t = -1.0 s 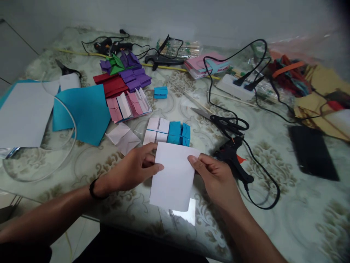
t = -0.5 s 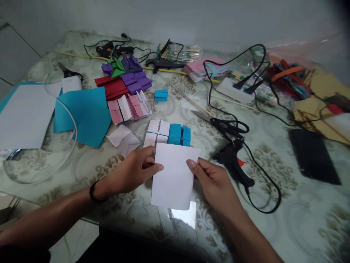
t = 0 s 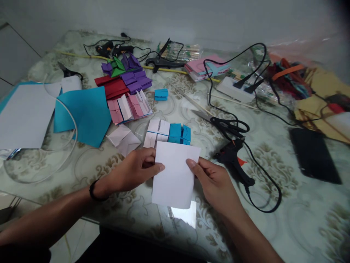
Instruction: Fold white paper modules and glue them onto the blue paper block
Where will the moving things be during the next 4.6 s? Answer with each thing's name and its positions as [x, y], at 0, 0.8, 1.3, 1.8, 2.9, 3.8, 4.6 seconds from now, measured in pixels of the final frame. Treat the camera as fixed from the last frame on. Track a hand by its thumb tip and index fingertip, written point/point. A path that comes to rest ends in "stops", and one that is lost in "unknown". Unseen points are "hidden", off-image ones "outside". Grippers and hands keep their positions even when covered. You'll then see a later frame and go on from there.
white paper sheet: [175, 175] [176, 168] [181, 164] [181, 163] [176, 149] [174, 143] [167, 185]
left hand: [165, 167]/[161, 171] [163, 164]/[152, 172] [167, 174]/[170, 155] unknown
right hand: [186, 159]/[182, 168] [187, 160]/[184, 172] [193, 157]/[191, 171] [192, 157]/[184, 163] [188, 160]/[188, 184] [189, 163]/[191, 189] [177, 174]/[197, 192]

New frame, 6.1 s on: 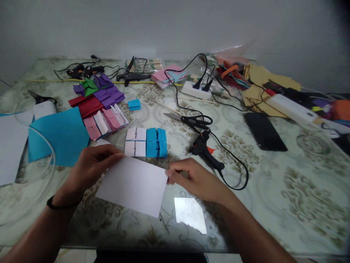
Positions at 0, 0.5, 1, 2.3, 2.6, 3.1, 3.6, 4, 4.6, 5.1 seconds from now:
white paper sheet: [134, 186] [150, 200] [150, 212] [152, 197] [152, 205] [142, 185] [151, 191] [149, 194] [157, 181] [152, 166]
left hand: [125, 156]/[124, 161] [143, 176]/[144, 182] [147, 184]/[150, 190] [146, 177]/[149, 180] [148, 182]/[151, 185] [135, 169]/[133, 175] [143, 176]/[145, 179] [138, 181]/[142, 183] [137, 178]/[136, 170] [130, 157]/[129, 158]
right hand: [164, 172]/[175, 187] [155, 177]/[157, 181] [152, 184]/[153, 191] [162, 182]/[159, 184] [160, 185]/[158, 188] [182, 172]/[181, 173] [163, 176]/[161, 180] [162, 181]/[160, 187] [172, 174]/[172, 177] [171, 155]/[174, 161]

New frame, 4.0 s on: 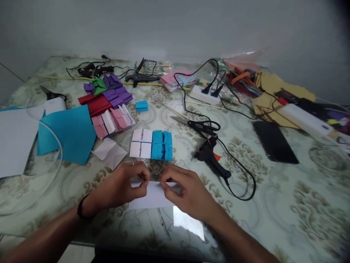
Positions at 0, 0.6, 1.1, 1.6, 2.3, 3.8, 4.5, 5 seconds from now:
white paper sheet: [153, 197] [163, 184] [157, 168] [128, 153] [148, 219] [154, 215] [151, 213] [151, 213]
clear plastic ruler: [164, 224] [164, 224] [164, 224] [164, 224] [176, 188] [155, 198] [182, 239] [171, 227]
left hand: [142, 183]/[146, 184] [142, 179]/[142, 171] [136, 158]/[134, 158] [109, 136]/[112, 133] [151, 193]/[157, 179] [147, 219]/[154, 199] [147, 218]/[159, 195] [150, 221]/[155, 189]
right hand: [167, 184]/[165, 190] [178, 178]/[178, 181] [177, 159]/[180, 165] [150, 195]/[148, 187] [196, 193]/[176, 172] [174, 210]/[157, 188] [213, 262]/[182, 229] [196, 249]/[173, 217]

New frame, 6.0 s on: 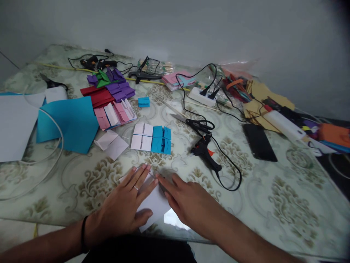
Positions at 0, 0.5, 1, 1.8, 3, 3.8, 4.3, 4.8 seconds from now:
white paper sheet: [153, 202] [154, 204] [145, 202] [147, 179] [151, 197] [149, 198] [152, 197] [160, 202]
clear plastic ruler: [160, 180] [182, 209] [178, 169] hidden [175, 166] stops
left hand: [149, 210]/[157, 181] [149, 207]/[159, 183] [151, 195]/[153, 181] [138, 153]/[150, 149] [138, 177]/[151, 167] [137, 178]/[151, 166] [140, 183]/[151, 167] [140, 186]/[152, 167]
right hand: [168, 194]/[156, 175] [209, 229]/[184, 208] [184, 178]/[177, 172] [166, 165]/[172, 175] [173, 175]/[175, 183] [177, 176]/[179, 185] [178, 180]/[186, 194] [178, 184]/[188, 199]

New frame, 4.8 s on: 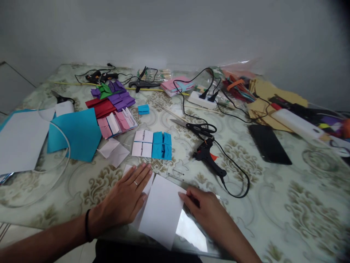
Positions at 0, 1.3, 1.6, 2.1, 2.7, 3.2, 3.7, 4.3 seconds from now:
white paper sheet: [162, 210] [169, 205] [168, 199] [171, 200] [176, 201] [179, 179] [153, 191] [158, 176]
white paper half-sheet: [137, 191] [136, 184] [136, 185] [136, 185] [136, 186] [127, 199] stops
left hand: [142, 193]/[153, 174] [139, 202]/[150, 179] [138, 209]/[151, 186] [140, 211]/[152, 187] [139, 211]/[150, 184] [135, 202]/[138, 165] [152, 175]/[148, 147] [144, 159]/[145, 157]
right hand: [181, 191]/[191, 207] [178, 207]/[185, 225] [176, 209]/[185, 227] [179, 214]/[188, 235] [183, 221]/[194, 241] [185, 207]/[184, 217] unknown

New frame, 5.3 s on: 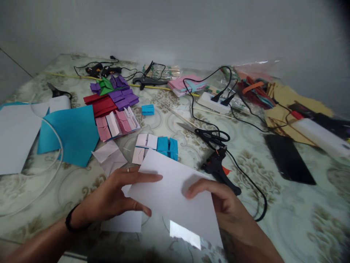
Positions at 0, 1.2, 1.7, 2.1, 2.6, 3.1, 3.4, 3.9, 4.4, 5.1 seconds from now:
white paper sheet: [175, 197] [168, 186] [166, 185] [163, 200] [161, 204] [160, 211] [158, 218] [159, 220] [160, 223] [159, 229]
left hand: [151, 213]/[160, 176] [152, 189]/[160, 178] [151, 184]/[160, 180] [159, 197]/[165, 186] [159, 192]/[154, 202] [160, 195]/[160, 194] [157, 188]/[154, 198] [157, 188]/[156, 193] [156, 188]/[160, 180] [157, 190]/[162, 185]
right hand: [196, 210]/[185, 197] [176, 184]/[178, 194] [176, 179]/[174, 176] [167, 186]/[169, 191] [170, 184]/[172, 197] [167, 187]/[171, 200] [163, 192]/[165, 204] [165, 190]/[170, 206] [164, 192]/[167, 206] [170, 185]/[176, 208]

